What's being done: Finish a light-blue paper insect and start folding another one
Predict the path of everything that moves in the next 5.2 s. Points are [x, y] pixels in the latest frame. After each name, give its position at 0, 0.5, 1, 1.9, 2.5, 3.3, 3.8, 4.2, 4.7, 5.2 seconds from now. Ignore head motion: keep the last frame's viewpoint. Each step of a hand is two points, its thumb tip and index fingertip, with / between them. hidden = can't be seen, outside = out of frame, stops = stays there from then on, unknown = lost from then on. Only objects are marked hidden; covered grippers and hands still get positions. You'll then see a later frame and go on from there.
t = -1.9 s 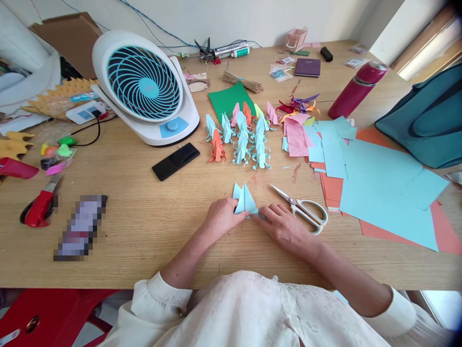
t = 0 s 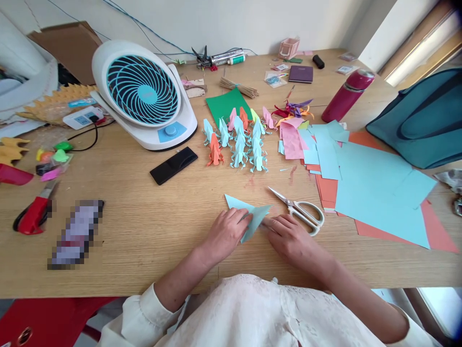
light-blue folded paper triangle: [251, 217] [257, 220] [257, 219] [253, 228] [252, 208] [274, 170] [264, 197] [263, 192] [261, 197] [257, 206]
left hand: [247, 227]/[254, 218] [252, 231]/[258, 217] [256, 237]/[261, 217] [255, 227]/[253, 211] [260, 199]/[254, 203] [273, 190]/[280, 182] [277, 190]/[267, 180] [277, 186]/[265, 185] [276, 184]/[264, 184] [267, 172]/[254, 178]
right hand: [272, 234]/[262, 233] [278, 242]/[264, 233] [272, 229]/[264, 219] [265, 219]/[266, 209] [264, 199]/[266, 206] [279, 180]/[268, 175] [273, 193]/[267, 188] [272, 193]/[276, 201] [271, 192]/[276, 204] [267, 198]/[275, 209]

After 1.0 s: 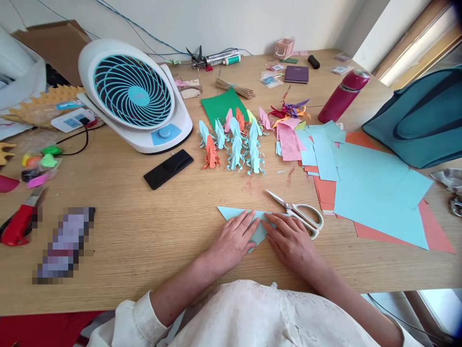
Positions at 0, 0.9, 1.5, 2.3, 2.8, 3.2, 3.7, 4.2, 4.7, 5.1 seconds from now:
light-blue folded paper triangle: [256, 224] [251, 233] [249, 213] [272, 174] [262, 202] [260, 197] [259, 202] [255, 211] [256, 207] [257, 208]
left hand: [255, 242]/[260, 221] [253, 232]/[251, 215] [257, 205]/[252, 208] [271, 195]/[278, 187] [275, 195]/[265, 184] [275, 191]/[263, 189] [274, 189]/[261, 189] [264, 177]/[251, 183] [273, 195]/[261, 191] [273, 191]/[261, 192]
right hand: [270, 234]/[262, 223] [263, 223]/[264, 213] [261, 205]/[264, 211] [277, 185]/[265, 180] [271, 198]/[265, 193] [270, 198]/[275, 206] [269, 197]/[274, 209] [265, 203]/[273, 214] [268, 199]/[275, 211] [261, 206]/[270, 214]

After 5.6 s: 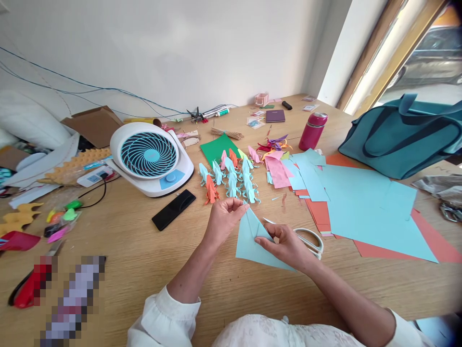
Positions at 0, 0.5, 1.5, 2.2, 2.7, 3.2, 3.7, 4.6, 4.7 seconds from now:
light-blue folded paper triangle: [253, 242] [254, 243] [253, 242] [253, 229] [250, 239] [263, 259] [261, 240] [251, 249] [247, 250]
left hand: [250, 206]/[247, 211] [254, 206]/[252, 207] [248, 203]/[244, 201] [261, 215]/[252, 212] [255, 228]/[248, 217] [262, 236]/[261, 214] [262, 237]/[253, 207] [250, 239]/[259, 217] [250, 238]/[261, 219]
right hand: [256, 238]/[272, 246] [255, 239]/[266, 247] [255, 239]/[270, 244] [265, 230]/[269, 240] [263, 233]/[262, 244] [269, 234]/[260, 234] [274, 225]/[264, 223] [278, 219]/[275, 209] [277, 223]/[278, 217]

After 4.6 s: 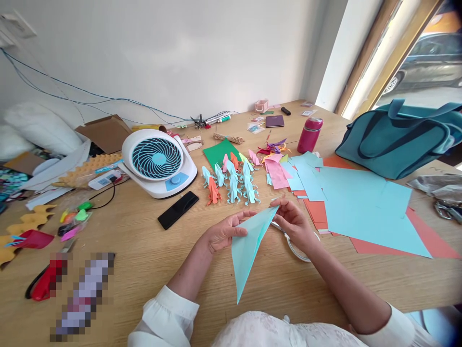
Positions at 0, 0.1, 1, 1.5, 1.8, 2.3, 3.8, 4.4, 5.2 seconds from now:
light-blue folded paper triangle: [250, 243] [246, 244] [257, 245] [261, 253] [261, 253] [262, 253] [260, 258] [264, 268] [258, 261]
left hand: [249, 233]/[258, 214] [249, 232]/[259, 217] [248, 236]/[252, 233] [250, 249]/[255, 247] [251, 251]/[255, 246] [251, 252]/[256, 245] [259, 247]/[260, 240] [260, 255]/[259, 248] unknown
right hand: [274, 215]/[272, 206] [274, 218]/[275, 214] [262, 227]/[262, 221] [271, 237]/[267, 223] [274, 236]/[277, 217] [276, 232]/[284, 215] [276, 243]/[269, 242] [266, 244]/[271, 249] unknown

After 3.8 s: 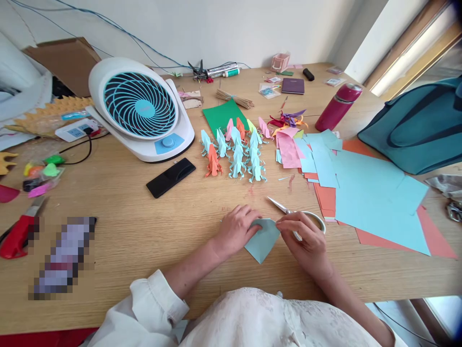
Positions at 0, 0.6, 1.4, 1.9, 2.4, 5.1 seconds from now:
light-blue folded paper triangle: [261, 240] [263, 248] [256, 240] [253, 236] [254, 245] [255, 239]
right hand: [283, 228]/[278, 227] [268, 225]/[273, 231] unknown

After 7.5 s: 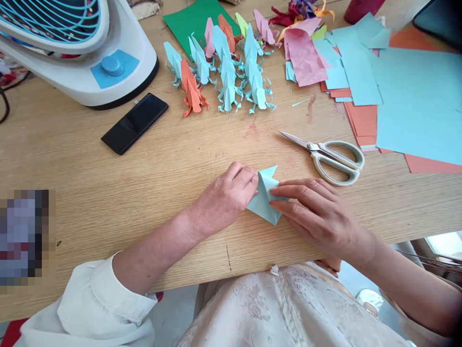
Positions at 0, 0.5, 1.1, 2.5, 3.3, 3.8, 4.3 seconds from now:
left hand: [256, 190]/[258, 180] [260, 197]/[259, 180] stops
right hand: [287, 210]/[274, 210] [289, 215]/[277, 214] [292, 217]/[281, 215] [291, 219]/[280, 220] stops

